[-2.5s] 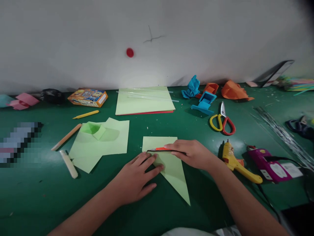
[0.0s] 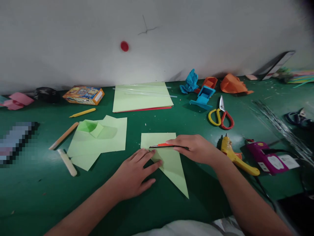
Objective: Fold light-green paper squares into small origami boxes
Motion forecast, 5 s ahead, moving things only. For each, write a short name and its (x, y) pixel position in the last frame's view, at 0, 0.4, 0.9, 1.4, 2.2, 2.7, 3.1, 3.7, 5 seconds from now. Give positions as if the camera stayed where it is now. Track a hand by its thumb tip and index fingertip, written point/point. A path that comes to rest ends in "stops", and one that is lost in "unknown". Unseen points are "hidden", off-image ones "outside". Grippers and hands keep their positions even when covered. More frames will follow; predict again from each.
orange utility knife: (169, 146) (169, 145) (170, 145) (171, 145) (172, 145) (173, 145) (174, 145) (175, 144) (177, 144)
right hand: (176, 148)/(165, 142) (177, 147)/(166, 143) (177, 147)/(166, 143) (178, 147)/(167, 143) (179, 146)/(169, 142) (180, 146)/(169, 142) (181, 146)/(170, 142) (182, 146)/(171, 142) (184, 146)/(173, 142)

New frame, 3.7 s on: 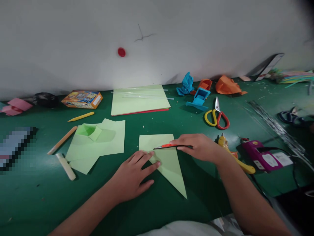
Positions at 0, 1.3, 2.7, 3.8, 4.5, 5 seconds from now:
orange utility knife: (173, 146) (174, 146) (178, 145) (180, 145) (182, 145) (184, 146)
left hand: (152, 180)/(160, 165) (151, 180)/(161, 164) (161, 178)/(161, 154) (163, 173)/(161, 152) stops
right hand: (179, 147)/(169, 144) (182, 147)/(171, 144) (184, 147)/(174, 144) (185, 147)/(176, 144) (187, 147)/(178, 143) (190, 148)/(181, 143)

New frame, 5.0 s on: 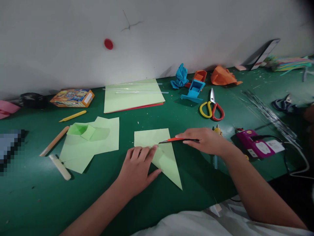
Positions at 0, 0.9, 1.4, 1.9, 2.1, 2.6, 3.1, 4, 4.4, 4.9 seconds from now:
orange utility knife: (178, 140) (181, 139) (183, 139) (185, 138) (186, 138) (188, 138) (193, 138) (186, 128) (183, 124) (188, 128)
light-green folded paper triangle: (165, 159) (165, 159) (165, 159) (165, 159) (165, 159) (165, 159) (165, 159) (159, 158) (141, 170) (142, 165)
left hand: (159, 167)/(156, 146) (158, 168)/(156, 147) (159, 167)/(156, 147) (159, 167)/(156, 147) (159, 167)/(157, 147) (159, 167)/(156, 147) (158, 167)/(157, 147) (151, 168)/(157, 151) (143, 164)/(146, 157) (147, 165)/(144, 142)
right hand: (184, 141)/(175, 137) (188, 140)/(179, 137) (189, 140)/(181, 136) (192, 139)/(182, 136) (192, 139)/(183, 136) (195, 139)/(186, 136) (200, 137)/(190, 136) unknown

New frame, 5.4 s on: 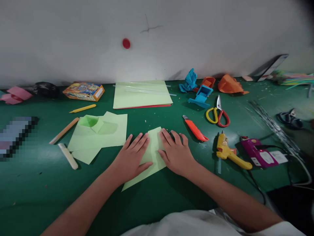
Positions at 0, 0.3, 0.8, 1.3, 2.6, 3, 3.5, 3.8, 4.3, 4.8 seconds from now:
light-green paper strip: hidden hidden (160, 145) (160, 144) (164, 157) (166, 158) (166, 158) (168, 159) (171, 165) (173, 166)
right hand: (161, 149)/(160, 133) (159, 150)/(160, 133) (160, 150)/(160, 132) (160, 150)/(162, 132) (156, 140)/(154, 127) (156, 141)/(154, 127) (158, 141)/(157, 127) (157, 143)/(148, 132) (160, 147)/(152, 139) (157, 144)/(155, 140)

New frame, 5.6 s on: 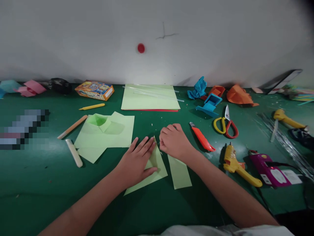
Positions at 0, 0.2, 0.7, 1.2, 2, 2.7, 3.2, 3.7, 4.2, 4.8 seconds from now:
light-green paper strip: (179, 169) (178, 168) (177, 165) (173, 167) (160, 161) (125, 149) (137, 149) (136, 148) (133, 148) (138, 149)
left hand: (157, 168)/(158, 143) (157, 167)/(157, 143) (156, 166)/(157, 143) (156, 166)/(157, 143) (160, 165)/(163, 135) (125, 152)/(129, 152) (138, 149)/(142, 140) (135, 147)/(139, 145) (136, 147)/(138, 140) (133, 149)/(139, 146)
right hand: (161, 140)/(162, 141) (165, 138)/(166, 141) (181, 152)/(178, 155) (165, 151)/(160, 139) (160, 140)/(157, 143) (166, 144)/(160, 136) (165, 140)/(164, 144) (170, 137)/(168, 140) (163, 144)/(160, 141) (163, 142)/(162, 146)

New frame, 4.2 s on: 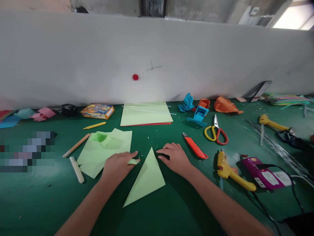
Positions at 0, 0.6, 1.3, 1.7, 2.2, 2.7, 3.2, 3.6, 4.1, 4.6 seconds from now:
light-green paper strip: (133, 161) (137, 161) (132, 161) (132, 162) (131, 158) (158, 157) (158, 156) (153, 150) (152, 150) hidden
left hand: (135, 160)/(138, 153) (132, 162)/(138, 159) (136, 159)/(134, 160) (136, 161)/(134, 161) (139, 150)/(137, 160) (161, 147)/(163, 150) (153, 141)/(162, 147) (153, 135)/(155, 153) (160, 144)/(158, 142) (152, 147)/(145, 146)
right hand: (160, 156)/(157, 153) (160, 154)/(160, 157) (160, 157)/(160, 157) (161, 155)/(161, 158) (161, 150)/(160, 155) (163, 149)/(158, 154) (163, 151)/(157, 150) (170, 146)/(164, 147) (170, 145)/(165, 147) (156, 174)/(150, 154)

